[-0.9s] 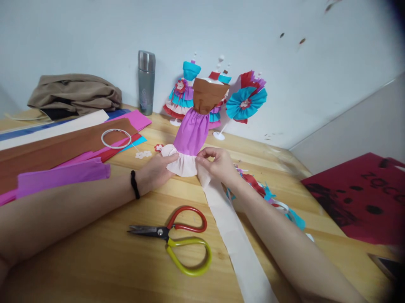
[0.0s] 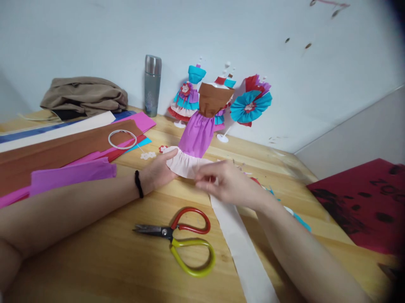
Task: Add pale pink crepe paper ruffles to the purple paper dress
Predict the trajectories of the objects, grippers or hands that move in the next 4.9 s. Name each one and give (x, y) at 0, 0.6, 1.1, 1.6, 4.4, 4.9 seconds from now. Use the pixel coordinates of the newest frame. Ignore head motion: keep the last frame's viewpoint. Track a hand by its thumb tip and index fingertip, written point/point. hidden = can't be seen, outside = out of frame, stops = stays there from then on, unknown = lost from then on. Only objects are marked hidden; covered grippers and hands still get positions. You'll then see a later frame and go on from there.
purple and brown paper dress on mini mannequin: (198, 135) (198, 134) (199, 133) (197, 135) (199, 179) (197, 175)
scissors with red and yellow handles: (176, 236) (167, 236) (242, 184) (273, 153) (271, 190) (290, 157)
pale pink crepe paper strip: (235, 236) (224, 202) (235, 239) (234, 234) (227, 223) (226, 226)
left hand: (182, 148)/(193, 149) (191, 157)/(194, 149) (189, 157)/(192, 151) (188, 157)/(187, 151) (179, 198)/(187, 191) (178, 201)/(193, 190)
right hand: (199, 184)/(199, 189) (193, 251)/(171, 236) (249, 192)/(226, 178) (258, 152)/(260, 147) (252, 184)/(256, 183) unknown

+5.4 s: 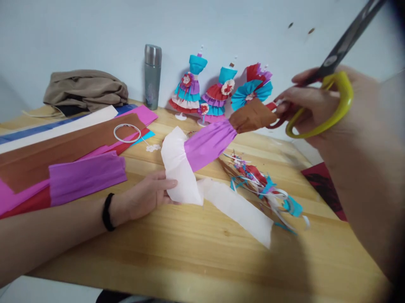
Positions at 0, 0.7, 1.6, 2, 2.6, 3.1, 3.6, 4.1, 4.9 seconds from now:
purple and brown paper dress on mini mannequin: (208, 145) (210, 126) (208, 127) (208, 126) (211, 123) stops
scissors with red and yellow handles: (323, 84) (273, 36) (264, 44) (262, 49) (318, 67) (191, 217) (175, 216) (179, 214) (179, 214)
thin roll of white double-sided tape: (127, 133) (127, 133) (127, 133) (127, 133) (127, 133) (127, 133) (132, 135) (174, 152) (227, 155)
left hand: (181, 183)/(191, 178) (178, 180)/(181, 176) (178, 181)/(183, 176) (179, 182)/(183, 177) (179, 181)/(184, 181) (151, 147)/(140, 155) (133, 143)/(131, 145) (172, 156)/(165, 154) (217, 136)/(212, 150)
right hand: (270, 92)/(292, 85) (246, 63)/(251, 39) (240, 69)/(248, 49) (239, 73)/(246, 56) (276, 78)/(290, 64) (196, 221)/(190, 215) (184, 214)/(184, 211) (216, 169)/(211, 147) (242, 136)/(233, 150)

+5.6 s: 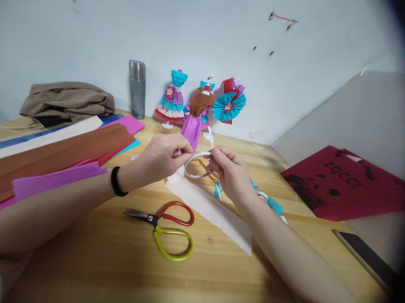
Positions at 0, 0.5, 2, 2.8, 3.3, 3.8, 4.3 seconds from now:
left hand: (189, 153)/(189, 159) (189, 159)/(186, 164) (186, 160)/(186, 164) (188, 170)/(187, 168) (191, 167)/(191, 177) (191, 169)/(192, 179) (190, 171)/(186, 180)
right hand: (210, 147)/(207, 160) (214, 146)/(214, 158) (214, 148)/(214, 160) (214, 156)/(209, 165) (219, 153)/(215, 165) (218, 153)/(215, 165) (216, 153)/(209, 160)

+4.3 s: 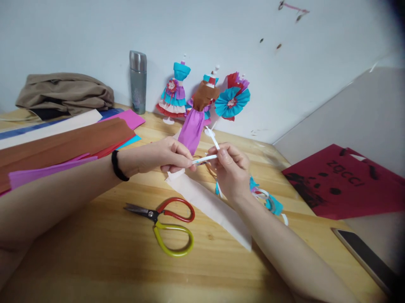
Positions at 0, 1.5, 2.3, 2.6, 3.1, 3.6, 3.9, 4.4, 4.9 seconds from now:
scissors with red and yellow handles: (161, 220) (161, 220) (154, 223) (168, 228) (204, 193) (210, 191) (203, 192) (168, 221) (172, 222)
thin roll of white double-sided tape: (203, 160) (178, 56) (188, 58) (187, 56) (190, 62) (211, 106) (208, 90) (211, 91) (212, 108)
left hand: (192, 167)/(188, 176) (141, 67)/(153, 85) (151, 65)/(162, 87) (155, 64)/(161, 85) (160, 75)/(163, 95) (189, 113)/(181, 130) (174, 94)/(178, 118) (173, 93)/(180, 116) (181, 109)/(185, 128)
right hand: (219, 149)/(212, 156) (225, 133)/(215, 150) (180, 235)/(165, 226) (177, 269)/(148, 210) (229, 168)/(187, 188) (221, 162)/(193, 188) (205, 169)/(187, 193) (176, 232)/(167, 218) (162, 207)/(145, 189)

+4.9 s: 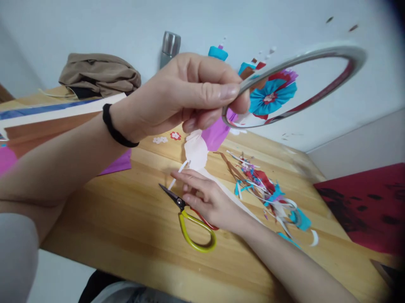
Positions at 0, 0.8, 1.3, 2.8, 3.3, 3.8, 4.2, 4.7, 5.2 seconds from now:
scissors with red and yellow handles: (187, 212) (187, 212) (187, 212) (256, 167) (236, 172) (217, 186) (186, 202) (193, 202) (193, 202)
thin roll of white double-sided tape: (293, 87) (250, 134) (257, 119) (239, 71) (245, 120) (238, 134) (242, 137) (239, 139) (244, 131)
left hand: (240, 88)/(243, 111) (237, 130)/(225, 142) (236, 113)/(228, 128) (229, 59)/(221, 86) (238, 117)/(228, 133) (225, 129)/(214, 144) (221, 132)/(220, 148) (221, 134)/(219, 149) (223, 128)/(227, 142)
right hand: (184, 195)/(168, 175) (270, 150)/(259, 149) (211, 195)/(209, 198) (240, 179)/(245, 157) (234, 176)/(229, 159) (221, 190)/(207, 182) (193, 211)/(183, 199) (174, 215)/(169, 190) (209, 172)/(204, 175)

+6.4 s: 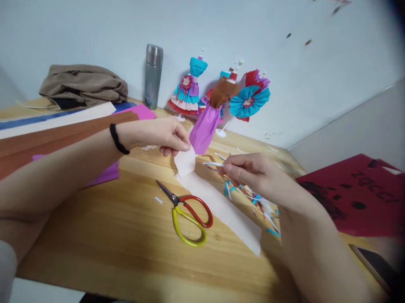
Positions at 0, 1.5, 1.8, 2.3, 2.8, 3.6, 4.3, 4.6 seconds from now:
purple and brown paper dress on mini mannequin: (206, 127) (206, 127) (206, 127) (206, 127) (206, 127) (208, 125) (216, 127) (201, 138)
thin roll of white double-sided tape: (218, 167) (215, 162) (212, 165) (219, 153) (223, 150) (259, 138) (327, 132) (343, 136)
left hand: (188, 154)/(186, 155) (192, 149)/(188, 158) (190, 149)/(184, 157) (178, 142)/(169, 148) (175, 137)/(171, 140) (209, 113)/(218, 110) (228, 103)/(231, 101) (210, 114)/(211, 127)
right hand: (217, 167)/(226, 183) (220, 165)/(217, 178) (220, 172)/(215, 180) (225, 159)/(223, 172) (227, 152)/(226, 169) (278, 144)/(265, 160) (368, 140)/(326, 146) (397, 144)/(343, 148)

